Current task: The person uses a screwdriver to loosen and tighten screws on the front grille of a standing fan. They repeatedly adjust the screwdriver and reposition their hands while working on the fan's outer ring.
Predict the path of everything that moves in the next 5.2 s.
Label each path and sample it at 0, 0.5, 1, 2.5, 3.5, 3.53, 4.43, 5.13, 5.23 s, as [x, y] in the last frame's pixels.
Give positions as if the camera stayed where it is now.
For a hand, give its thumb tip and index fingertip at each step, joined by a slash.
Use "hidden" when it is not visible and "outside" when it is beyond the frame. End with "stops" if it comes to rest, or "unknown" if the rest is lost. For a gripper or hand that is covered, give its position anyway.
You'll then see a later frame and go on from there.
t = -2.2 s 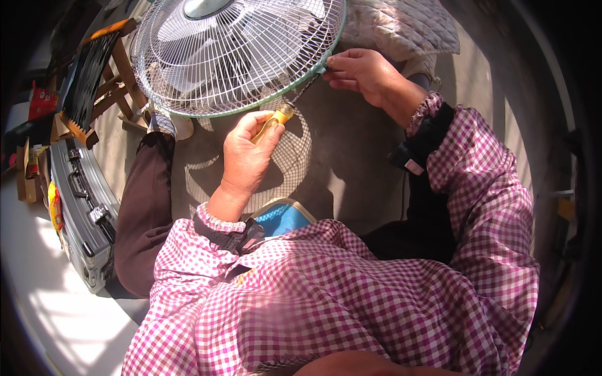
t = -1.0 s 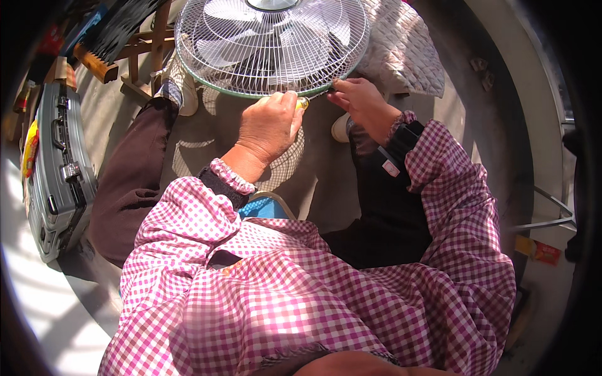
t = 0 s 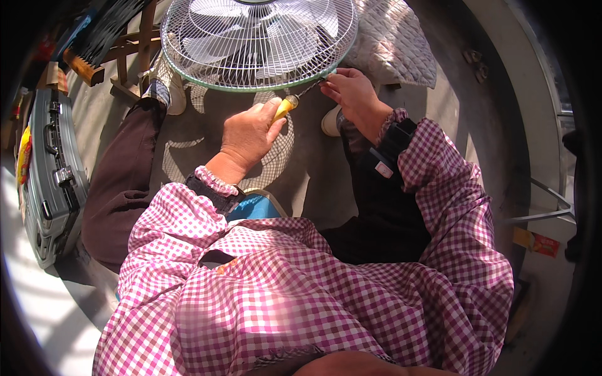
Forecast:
left hand: [278, 121]/[279, 100] [274, 108]/[286, 117] [279, 116]/[285, 96] [290, 117]/[289, 99] [288, 117]/[291, 97] [287, 117]/[289, 97] [277, 118]/[280, 97] [279, 118]/[290, 97] [285, 115]/[288, 96]

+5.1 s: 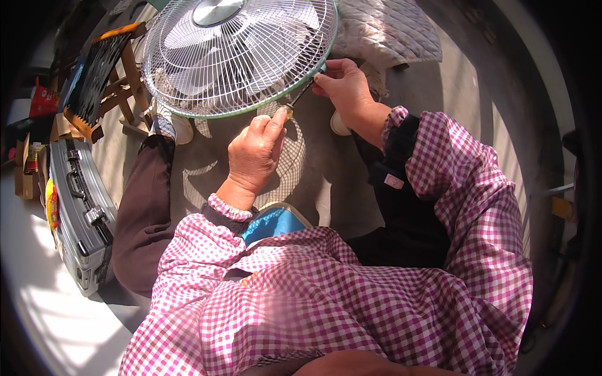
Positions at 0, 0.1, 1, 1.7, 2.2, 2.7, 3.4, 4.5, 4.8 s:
left hand: [279, 132]/[283, 110] [282, 129]/[281, 110] [282, 124]/[279, 105] [270, 120]/[280, 117] [266, 120]/[279, 115] [269, 120]/[271, 106] [280, 129]/[277, 108] [272, 126]/[288, 120] [285, 135]/[284, 110]

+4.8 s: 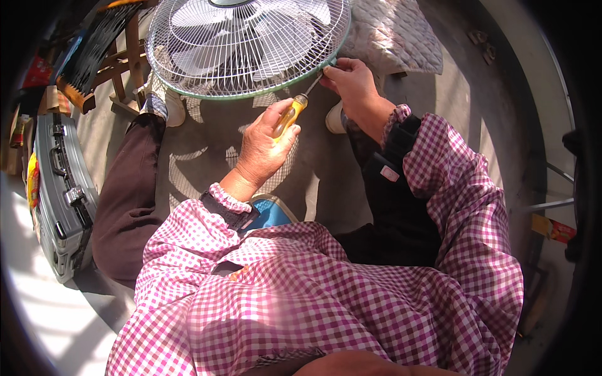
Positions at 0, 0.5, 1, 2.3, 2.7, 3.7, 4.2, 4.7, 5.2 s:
left hand: [286, 125]/[287, 100] [287, 126]/[290, 102] [290, 119]/[288, 99] [271, 107]/[283, 102] [294, 124]/[291, 103] [292, 115]/[289, 104] [293, 109]/[292, 100] [284, 104]/[288, 97] [292, 118]/[286, 97]
right hand: [325, 67]/[331, 62] [328, 67]/[332, 63] [329, 66]/[334, 62] [327, 66]/[334, 61] [332, 64]/[336, 60] [336, 66]/[337, 60] [338, 64]/[339, 58] [335, 66]/[344, 58] [328, 67]/[337, 60]

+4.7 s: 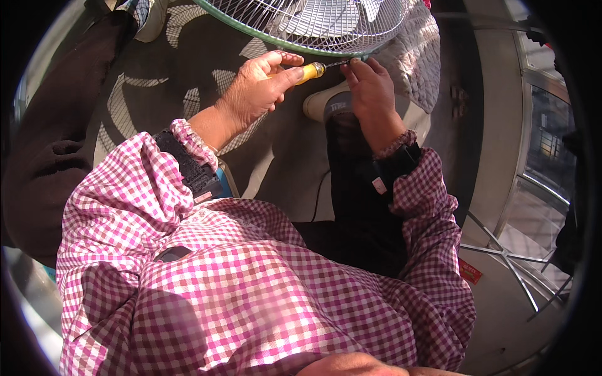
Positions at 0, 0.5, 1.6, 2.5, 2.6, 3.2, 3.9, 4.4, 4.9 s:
yellow-handled screwdriver: [311, 71] [308, 73] [300, 70] stops
left hand: [302, 69]/[305, 64] [296, 87]/[304, 63] [286, 89]/[301, 62] [282, 88]/[299, 64] stops
right hand: [354, 60]/[360, 56] [348, 57]/[355, 54] [335, 53]/[342, 52] [351, 52]/[348, 50] [355, 53]/[348, 49] [361, 52]/[352, 49] [356, 51]/[354, 48] [351, 53]/[351, 51] [352, 54]/[351, 53]

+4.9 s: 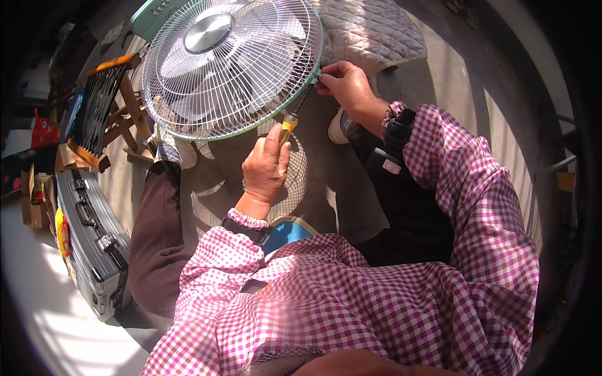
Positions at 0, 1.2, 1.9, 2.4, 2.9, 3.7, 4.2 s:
left hand: [287, 145]/[280, 123] [275, 136]/[280, 124] [288, 141]/[287, 125] [288, 136]/[289, 127] [285, 141]/[283, 125] [282, 140]/[295, 130] [273, 138]/[283, 128]

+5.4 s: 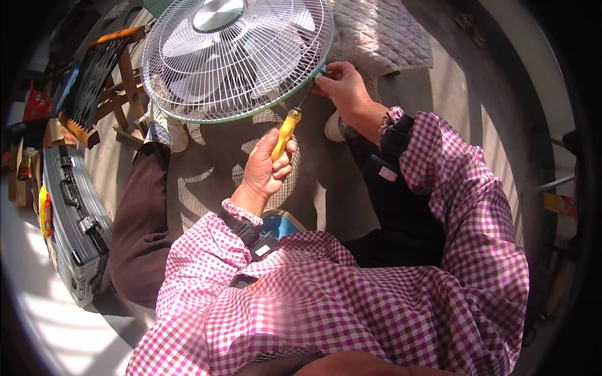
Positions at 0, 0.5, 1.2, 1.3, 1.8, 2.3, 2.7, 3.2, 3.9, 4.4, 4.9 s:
yellow-handled screwdriver: [291, 121] [293, 115] [288, 117] [289, 121] [284, 115] [282, 115] [272, 155] [260, 155] stops
left hand: [277, 129]/[286, 122] [291, 134]/[286, 113] [295, 133]/[287, 110] [286, 128]/[293, 117] [295, 131]/[284, 107] [291, 127]/[284, 108] [273, 166]/[271, 153] [172, 144]/[186, 132] [169, 140]/[179, 137] [168, 131]/[178, 129] [125, 85]/[134, 86]
right hand: [316, 76]/[324, 69] [318, 75]/[324, 68] [321, 74]/[326, 67] [322, 73]/[327, 66] [326, 73]/[329, 65] [325, 71]/[328, 66] [323, 74]/[326, 69] [303, 102]/[309, 89] [307, 98]/[314, 86] [316, 91]/[322, 82] [316, 89]/[323, 82]

